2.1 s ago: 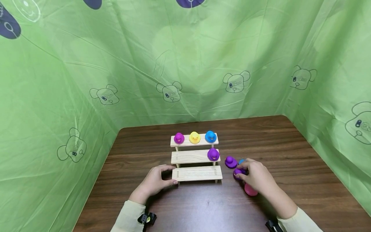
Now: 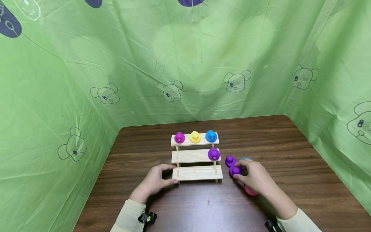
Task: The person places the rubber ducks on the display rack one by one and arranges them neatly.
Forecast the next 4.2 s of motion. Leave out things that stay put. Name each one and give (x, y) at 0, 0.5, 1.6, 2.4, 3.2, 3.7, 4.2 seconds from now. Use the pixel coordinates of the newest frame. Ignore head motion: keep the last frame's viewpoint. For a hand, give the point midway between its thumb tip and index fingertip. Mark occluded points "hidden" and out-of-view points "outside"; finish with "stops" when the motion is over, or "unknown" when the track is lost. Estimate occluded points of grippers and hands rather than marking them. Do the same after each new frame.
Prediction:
purple rubber duck: (235, 171) (235, 161) (218, 153) (198, 155) (195, 155) stops
right hand: (235, 172) (234, 162) (216, 155) (195, 157) (193, 158) (193, 156) (193, 155)

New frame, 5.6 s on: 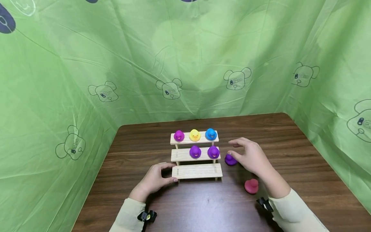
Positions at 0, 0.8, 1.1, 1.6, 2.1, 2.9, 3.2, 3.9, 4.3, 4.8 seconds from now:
purple rubber duck: (231, 160) (230, 161) (231, 160) (230, 160) (230, 159) (231, 153) (231, 148) (216, 147) (202, 149) (186, 153)
right hand: (229, 148) (228, 159) (229, 159) (229, 161) (229, 160) (229, 153) (230, 149) (216, 149) (199, 151) (184, 155)

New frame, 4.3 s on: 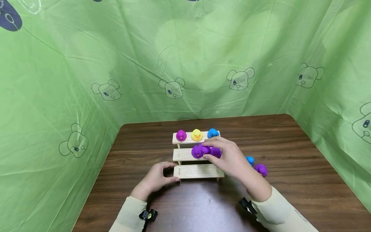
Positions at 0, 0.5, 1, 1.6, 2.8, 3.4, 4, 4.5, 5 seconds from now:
purple rubber duck: (204, 150) (188, 153) (183, 154) stops
right hand: (202, 151) (186, 155) (179, 156) (179, 156) (185, 154) (213, 158) (250, 160) (263, 164) (260, 166)

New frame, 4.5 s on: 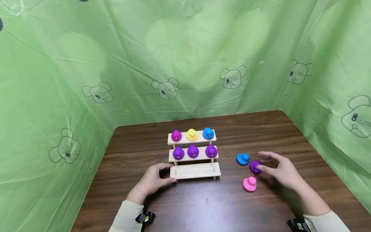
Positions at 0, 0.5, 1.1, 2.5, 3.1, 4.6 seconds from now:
purple rubber duck: (256, 167) (255, 167) (256, 166) (230, 164) (217, 168) (216, 169)
right hand: (258, 161) (255, 163) (256, 164) (229, 165) (216, 168) (222, 164)

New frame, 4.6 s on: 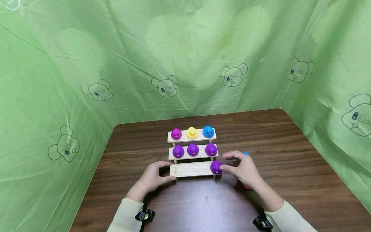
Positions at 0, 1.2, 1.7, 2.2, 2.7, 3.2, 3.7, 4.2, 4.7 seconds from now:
blue rubber duck: (246, 154) (243, 157) (244, 158) (245, 159) (245, 159) (244, 159) (242, 155) (226, 159) (203, 166)
right hand: (222, 163) (246, 156) (245, 157) (245, 157) (244, 158) (244, 158) (241, 154) (226, 159) (201, 168)

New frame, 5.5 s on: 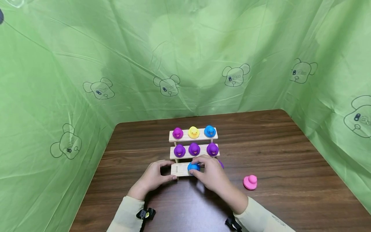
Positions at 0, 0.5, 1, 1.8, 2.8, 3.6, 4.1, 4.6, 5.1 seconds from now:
pink rubber duck: (250, 182) (250, 182) (250, 182) (250, 182) (250, 182) (249, 182) (248, 182) (238, 178) (224, 174)
right hand: (189, 169) (190, 171) (191, 170) (211, 166) (253, 178) (250, 185) (247, 184) (238, 180) (225, 177)

